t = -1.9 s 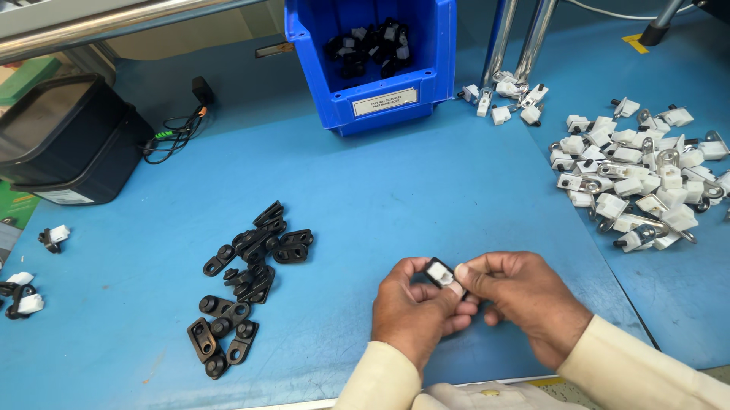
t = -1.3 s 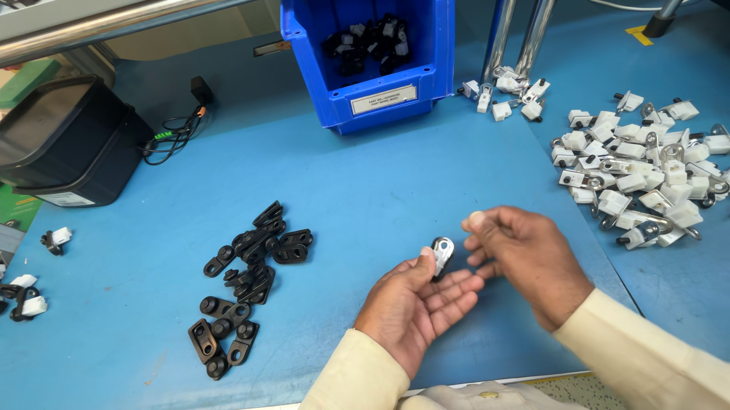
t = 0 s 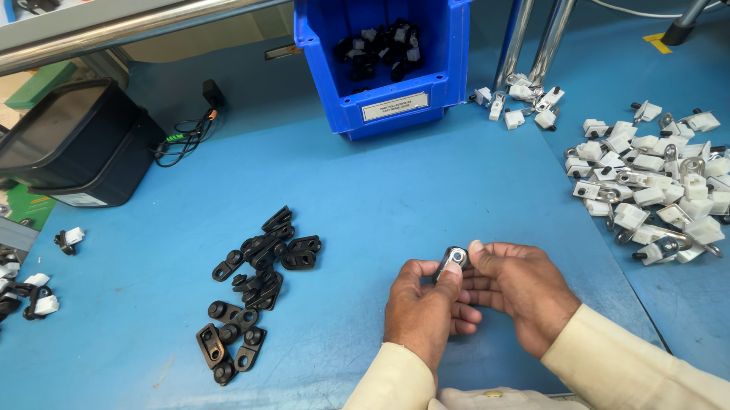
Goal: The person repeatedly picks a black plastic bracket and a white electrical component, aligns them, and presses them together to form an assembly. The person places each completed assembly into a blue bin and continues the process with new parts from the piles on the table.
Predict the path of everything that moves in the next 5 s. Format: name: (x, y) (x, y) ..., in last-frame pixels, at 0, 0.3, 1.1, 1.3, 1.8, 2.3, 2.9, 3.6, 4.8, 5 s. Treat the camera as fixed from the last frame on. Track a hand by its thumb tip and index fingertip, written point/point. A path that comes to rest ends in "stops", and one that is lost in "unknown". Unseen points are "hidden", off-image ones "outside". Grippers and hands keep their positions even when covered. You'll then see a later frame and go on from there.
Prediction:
black plastic bracket: (451, 261) (449, 267) (461, 276) (460, 281) (468, 284) (464, 285) (439, 288) hidden hidden hidden
white switch with metal tab: (454, 262) (451, 269) (461, 279) (460, 279) (466, 282) (462, 283) (434, 283) hidden hidden hidden
white switch with metal tab: (514, 118) (514, 118) (514, 118) (514, 118) (514, 118) (514, 118) (514, 118) (514, 118) (459, 230) (456, 240)
left hand: (452, 266)/(454, 273) (459, 267)/(452, 273) (469, 279)/(458, 285) (462, 277)/(458, 287) (455, 275)/(460, 289) (450, 267)/(460, 290) (430, 302)/(425, 288) (296, 263)/(286, 241) (321, 266)/(305, 230) (331, 269)/(321, 251)
right hand: (472, 245)/(464, 267) (464, 245)/(466, 271) (473, 246)/(467, 267) (476, 263)/(462, 266) (476, 290)/(457, 254) (472, 291)/(457, 262) (455, 290)/(447, 278) (508, 130)/(514, 110) (438, 247)/(440, 218) (437, 253)/(437, 230)

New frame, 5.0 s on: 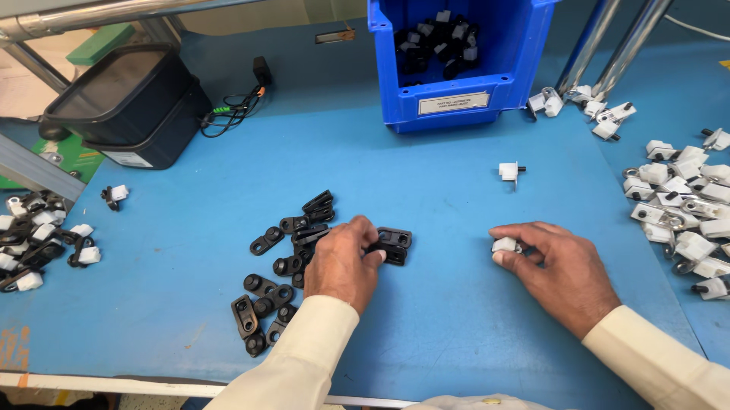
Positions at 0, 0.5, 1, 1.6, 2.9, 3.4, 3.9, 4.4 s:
black plastic bracket: (390, 254) (398, 260) (400, 277) (465, 286) (515, 304) (511, 296) (516, 299) (511, 294)
white switch with metal tab: (505, 246) (504, 247) (504, 250) (538, 249) (512, 282) (508, 284) (514, 276) (505, 280)
left hand: (379, 258)/(370, 238) (390, 270)/(381, 254) (387, 296)/(388, 234) (464, 273)/(456, 274) (495, 288)/(488, 285) (489, 285)/(484, 295) (494, 285)/(484, 300) (493, 276)/(493, 291)
right hand: (491, 257)/(493, 232) (497, 257)/(498, 241) (497, 260)/(498, 241) (535, 259)/(544, 240) (517, 295)/(521, 269) (514, 294)/(515, 271) (521, 290)/(520, 268) (510, 289)/(513, 263)

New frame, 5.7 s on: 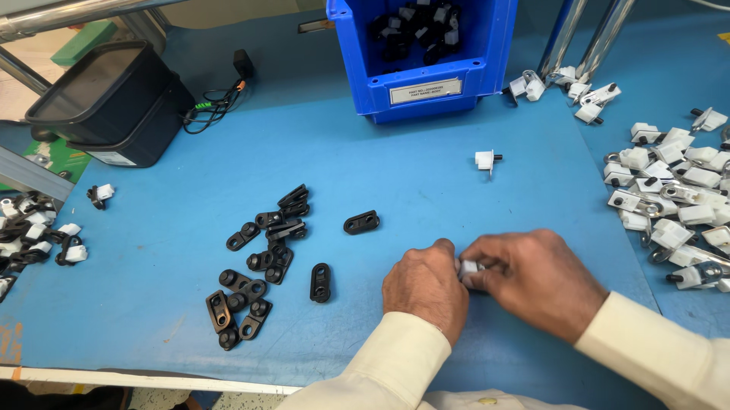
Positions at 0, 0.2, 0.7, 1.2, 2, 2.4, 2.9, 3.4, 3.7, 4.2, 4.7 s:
black plastic bracket: (465, 277) (474, 280) (473, 278) (464, 278) (466, 286) (470, 290) (447, 277) (455, 277) (447, 278) (446, 277) (459, 287)
white switch with metal tab: (469, 269) (467, 263) (469, 257) (462, 258) (469, 268) (466, 272) (444, 274) (456, 270) (449, 277) (441, 273) (455, 283)
left hand: (452, 266)/(446, 270) (468, 277)/(451, 288) (474, 273)/(464, 292) (456, 265)/(454, 282) (464, 271)/(462, 290) (470, 279)/(473, 298) (449, 286)/(435, 276) (461, 284)/(456, 257) (453, 292)/(448, 266) (449, 283)/(443, 262) (461, 296)/(455, 272)
right hand: (467, 278)/(462, 255) (464, 269)/(462, 252) (465, 259)/(464, 251) (462, 257)/(460, 238) (465, 264)/(470, 264) (466, 265)/(470, 268) (463, 244)/(465, 273) (470, 252)/(470, 285) (461, 262)/(461, 283) (468, 269)/(464, 289) (475, 273)/(469, 301)

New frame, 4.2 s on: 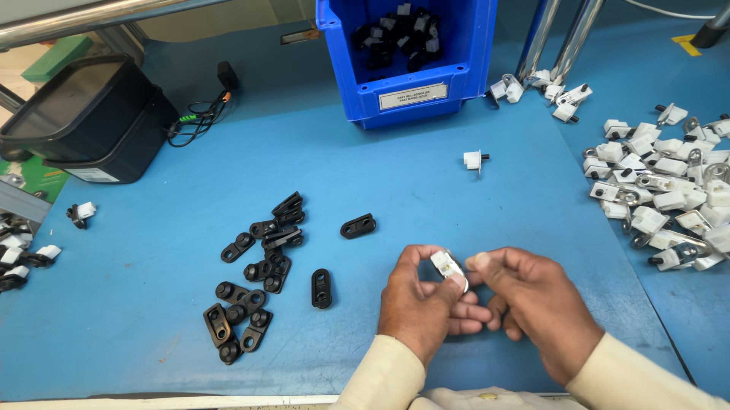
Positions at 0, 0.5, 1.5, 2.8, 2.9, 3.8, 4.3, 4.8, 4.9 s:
black plastic bracket: (452, 271) (465, 280) (472, 276) (493, 274) (492, 266) (482, 278) (478, 293) (492, 290) (486, 300)
white switch with metal tab: (447, 268) (461, 276) (471, 271) (494, 273) (491, 266) (485, 282) (485, 290) (491, 286) (484, 293)
left hand: (456, 277)/(447, 257) (469, 288)/(460, 266) (483, 282)/(465, 261) (485, 263)/(499, 284) (486, 265)/(494, 282) (488, 289)/(476, 284) (495, 292)/(479, 295) (485, 277)/(487, 301) (480, 274)/(482, 301)
right hand: (473, 262)/(469, 282) (479, 266)/(475, 293) (490, 268)/(485, 297) (505, 256)/(502, 278) (504, 256)/(499, 276) (503, 257)/(499, 276) (491, 268)/(491, 280) (506, 300)/(490, 273) (504, 306)/(491, 280)

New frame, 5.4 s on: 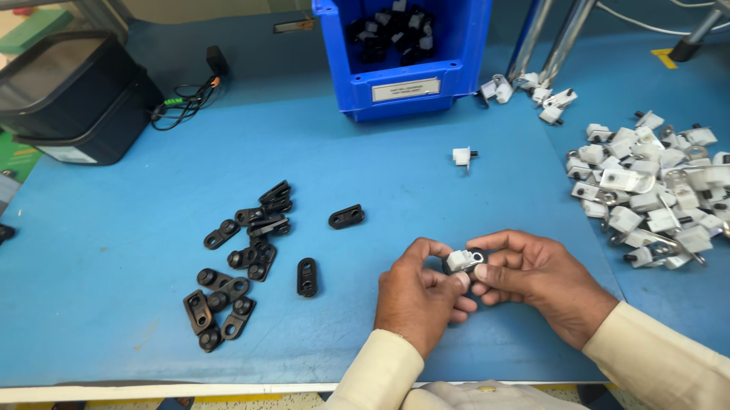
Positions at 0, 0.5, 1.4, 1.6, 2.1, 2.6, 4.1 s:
white switch with metal tab: (461, 261) (398, 94) hidden hidden hidden hidden hidden
black plastic bracket: (346, 216) (346, 216) (352, 215) (394, 241) (425, 278) (442, 275) (456, 276)
white switch with metal tab: (462, 156) (462, 156) (461, 212) (468, 221) (482, 222) (479, 230) (457, 264)
left hand: (460, 279)/(451, 258) (384, 267)/(379, 254) (359, 228)/(345, 212) (396, 230)/(376, 224) (412, 262)/(400, 266) (427, 260)/(416, 266) (434, 252)/(438, 263)
right hand: (481, 265)/(469, 251) (431, 110)/(424, 92) (449, 228)/(447, 197) (462, 216)/(464, 195) (478, 227)/(488, 206) (473, 237)/(479, 220) (462, 274)/(455, 254)

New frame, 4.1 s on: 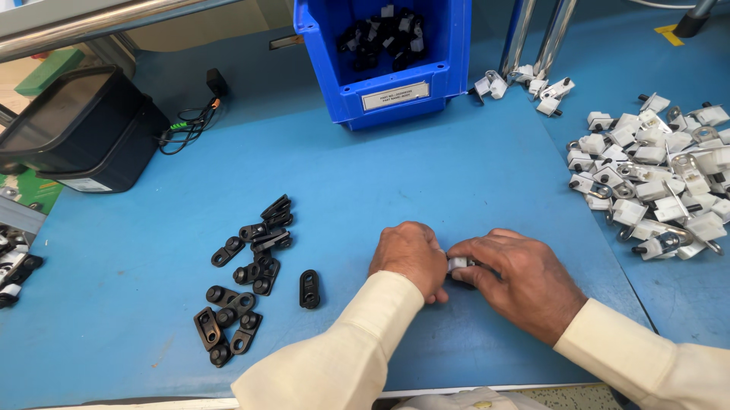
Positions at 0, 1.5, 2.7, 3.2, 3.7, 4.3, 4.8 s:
black plastic bracket: (461, 277) (465, 276) (462, 263) (452, 258) (444, 256) (441, 259) (436, 256)
white switch with metal tab: (459, 265) (461, 256) (453, 255) (450, 257) (442, 254) (438, 258) (435, 254)
left hand: (433, 255)/(439, 265) (463, 269)/(456, 286) (460, 266)/(457, 274) (461, 265)/(455, 274) (452, 264)/(451, 272) (446, 264)/(447, 273) (442, 263)/(442, 273)
right hand: (462, 275)/(454, 255) (457, 251)/(459, 245) (456, 234)/(470, 265) (467, 243)/(466, 258) (457, 255)/(460, 272) (462, 251)/(460, 278) (458, 250)/(456, 278)

